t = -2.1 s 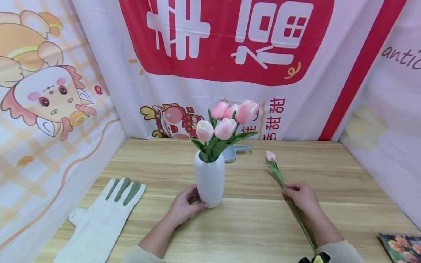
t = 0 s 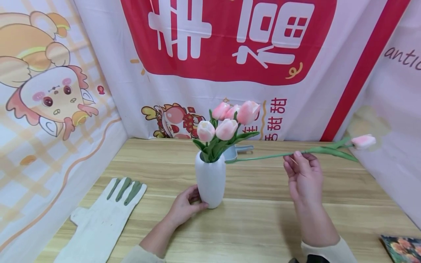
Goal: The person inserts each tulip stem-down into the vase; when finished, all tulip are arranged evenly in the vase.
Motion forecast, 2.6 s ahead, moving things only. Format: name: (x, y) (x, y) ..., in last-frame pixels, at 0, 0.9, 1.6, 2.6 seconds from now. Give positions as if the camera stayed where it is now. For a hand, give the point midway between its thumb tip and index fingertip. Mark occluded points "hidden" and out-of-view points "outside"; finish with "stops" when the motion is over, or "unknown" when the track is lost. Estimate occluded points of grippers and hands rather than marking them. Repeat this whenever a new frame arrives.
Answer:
pale pink tulip with green stem: (308, 150) (290, 142) (245, 137) hidden
right hand: (295, 151) (256, 146) (225, 152) unknown

